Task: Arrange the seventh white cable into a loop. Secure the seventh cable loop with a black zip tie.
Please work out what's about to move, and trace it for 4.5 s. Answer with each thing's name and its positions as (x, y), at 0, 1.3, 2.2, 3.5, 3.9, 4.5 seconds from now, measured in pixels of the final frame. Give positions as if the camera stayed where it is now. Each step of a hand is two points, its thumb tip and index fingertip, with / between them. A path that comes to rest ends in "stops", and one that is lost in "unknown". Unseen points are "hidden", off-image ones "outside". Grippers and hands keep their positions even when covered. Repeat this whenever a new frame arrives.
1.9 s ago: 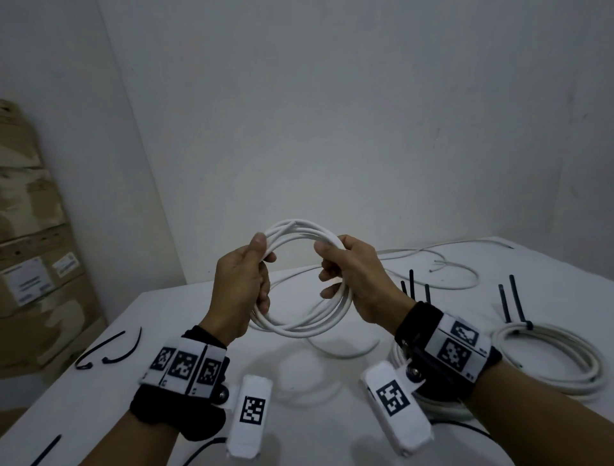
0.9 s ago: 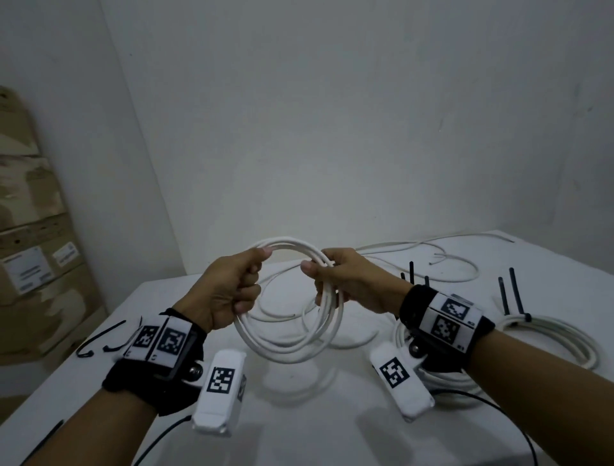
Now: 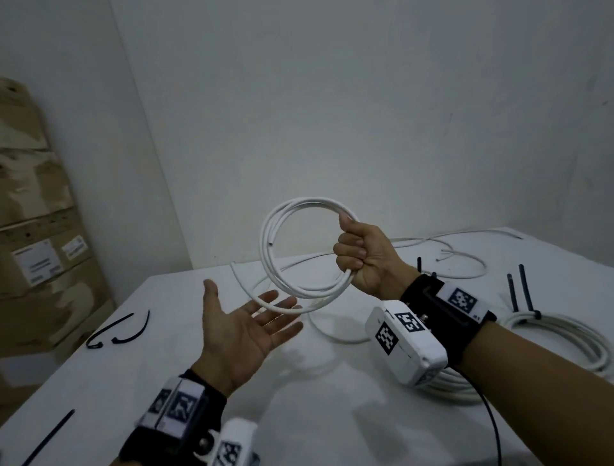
white cable (seventh, larger coil): (307, 253) (302, 289) (284, 331) outside outside (129, 353)
black zip tie: (49, 436) (49, 436) (49, 436) (49, 436) outside (188, 338)
left hand: (223, 274)/(282, 292) (283, 242)/(282, 271) (288, 286)/(273, 303) outside outside (131, 304)/(135, 319)
right hand: (338, 217)/(350, 230) (321, 272)/(331, 278) (286, 288)/(293, 293) (64, 458)/(49, 460) (52, 463)/outside (210, 347)/(205, 348)

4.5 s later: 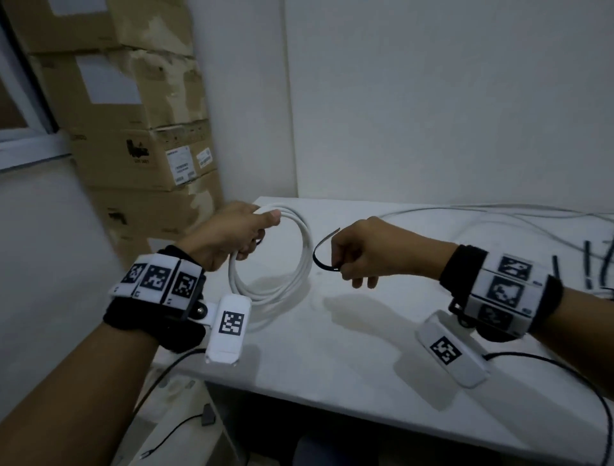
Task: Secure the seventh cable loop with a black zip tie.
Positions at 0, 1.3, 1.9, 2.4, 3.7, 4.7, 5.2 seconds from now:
white cable (seventh, larger coil): (272, 255) (505, 271) (510, 280) (513, 278) (533, 256) (530, 280) (533, 261)
black zip tie: (317, 256) (514, 291) (516, 220) (528, 232) (571, 231) (560, 224) (583, 190)
left hand: (278, 211)/(278, 226) (503, 207)/(510, 226) (517, 211)/(519, 225) (520, 211)/(534, 216) (556, 215)/(558, 220) (575, 206)/(571, 222) (579, 182)/(580, 196)
right hand: (347, 269)/(342, 268) (546, 279)/(536, 275) (545, 228)/(538, 221) (574, 205)/(571, 190) (581, 207)/(582, 203) (570, 178)/(570, 187) (573, 175)/(562, 181)

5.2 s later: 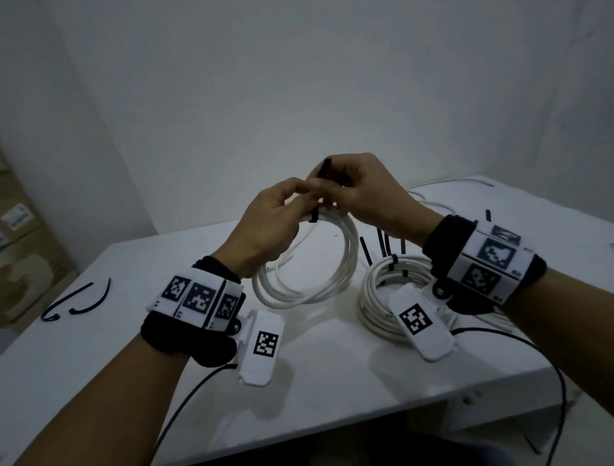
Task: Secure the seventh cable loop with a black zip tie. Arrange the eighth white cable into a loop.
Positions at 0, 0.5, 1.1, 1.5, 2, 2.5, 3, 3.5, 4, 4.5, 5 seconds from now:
white cable (seventh, larger coil): (307, 258) (334, 276) (324, 231) (389, 223) (443, 234) (518, 274) (514, 282) stops
black zip tie: (319, 192) (331, 200) (290, 146) (360, 157) (419, 176) (479, 227) (472, 236) stops
white cable (eighth, smaller coil): (386, 217) (386, 217) (386, 217) (386, 217) (386, 217) (386, 217) (386, 217) (386, 217) (386, 217) (296, 153) hidden
left hand: (314, 186)/(322, 196) (337, 209)/(332, 231) (318, 168)/(311, 181) (358, 180)/(355, 213) (397, 201)/(404, 210) (484, 260)/(480, 264) (448, 207)/(446, 213) (291, 223)/(287, 220) (287, 220)/(277, 218) (293, 206)/(272, 185) (328, 150)/(317, 171)
right hand: (307, 182)/(307, 187) (323, 181)/(330, 200) (355, 216)/(353, 211) (429, 199)/(426, 214) (492, 225)/(486, 208) (565, 265)/(550, 254) (541, 232)/(549, 218) (362, 201)/(364, 200) (326, 209)/(318, 197) (331, 169)/(335, 166) (358, 7)/(367, 18)

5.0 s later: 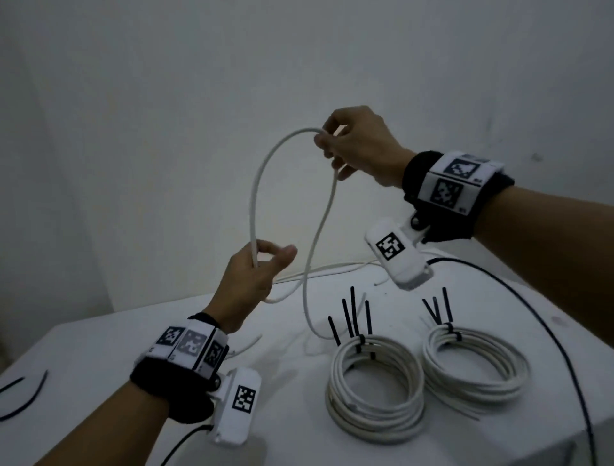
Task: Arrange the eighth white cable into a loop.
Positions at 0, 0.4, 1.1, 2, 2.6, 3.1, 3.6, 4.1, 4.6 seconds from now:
white cable (eighth, smaller coil): (293, 207) hidden (213, 297) (233, 369) (242, 355) (232, 352) (220, 373) (230, 356) (225, 359)
left hand: (291, 246)/(282, 260) (295, 241)/(288, 239) (265, 257)/(258, 265) (239, 257)/(256, 289) (237, 260)/(248, 277) (219, 284)/(238, 295) (237, 269)/(244, 295) (214, 279)/(224, 299) (207, 276)/(222, 294)
right hand: (314, 136)/(322, 143) (285, 151)/(291, 162) (244, 353)/(259, 317) (292, 245)/(297, 257) (300, 256)/(298, 267) (289, 259)/(284, 260) (259, 282)/(251, 289) (282, 261)/(266, 273) (285, 276)/(273, 279)

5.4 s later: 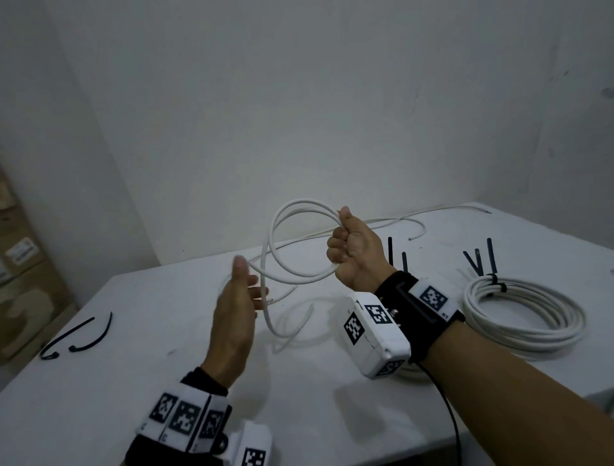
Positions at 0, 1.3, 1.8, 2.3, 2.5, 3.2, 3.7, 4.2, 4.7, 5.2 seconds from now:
white cable (eighth, smaller coil): (300, 252) (265, 270) (270, 292) (278, 300) (276, 294) (270, 303) (259, 331) (247, 347) (222, 325) (144, 357)
left hand: (235, 258)/(262, 275) (225, 260)/(245, 264) (223, 270)/(243, 262) (244, 280)/(260, 290) (219, 282)/(257, 288) (229, 297)/(240, 296) (240, 282)/(237, 290) (251, 281)/(244, 292) (207, 276)/(210, 289) (149, 298)/(137, 305)
right hand: (340, 209)/(341, 220) (308, 257)/(289, 259) (299, 254)/(291, 274) (313, 272)/(310, 281) (314, 274)/(310, 284) (311, 266)/(299, 289) (288, 293)/(285, 305) (249, 288)/(256, 304) (241, 292)/(244, 289) (214, 299)/(213, 307)

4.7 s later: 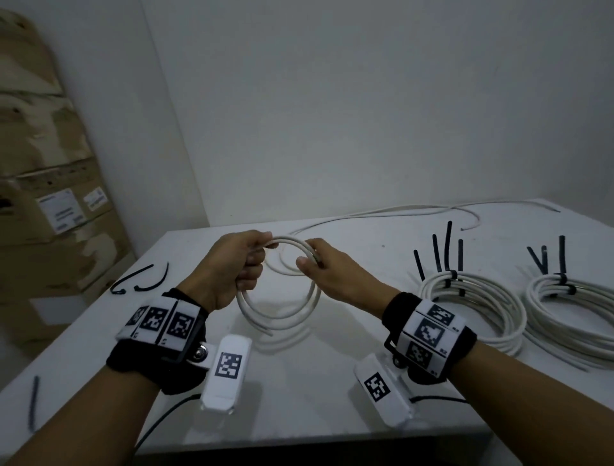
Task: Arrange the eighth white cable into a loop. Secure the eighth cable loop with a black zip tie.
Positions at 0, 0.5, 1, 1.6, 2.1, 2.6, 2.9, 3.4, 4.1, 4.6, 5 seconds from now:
white cable (eighth, smaller coil): (278, 283) (208, 301) (87, 315) (49, 318) (117, 302) (292, 267) (343, 263) (345, 272) (342, 270) (345, 269) (347, 276)
black zip tie: (158, 282) (158, 282) (158, 282) (152, 288) (208, 268) (303, 276) (350, 238) (346, 231) (351, 234) (356, 240) (354, 251)
left hand: (268, 235)/(271, 247) (215, 249)/(205, 253) (96, 264)/(76, 267) (56, 269)/(37, 275) (121, 249)/(94, 254) (296, 211)/(285, 221) (339, 203)/(332, 216) (344, 214)/(352, 204) (345, 224)/(360, 219) (352, 227)/(368, 231) (356, 234)/(367, 236)
right hand: (298, 255)/(298, 253) (271, 259)/(270, 266) (179, 304)/(174, 311) (149, 289)/(154, 283) (207, 268)/(210, 272) (316, 280)/(325, 284) (365, 243)/(371, 247) (364, 229)/(371, 242) (367, 226)/(370, 238) (372, 230)/(371, 244) (367, 242)/(368, 252)

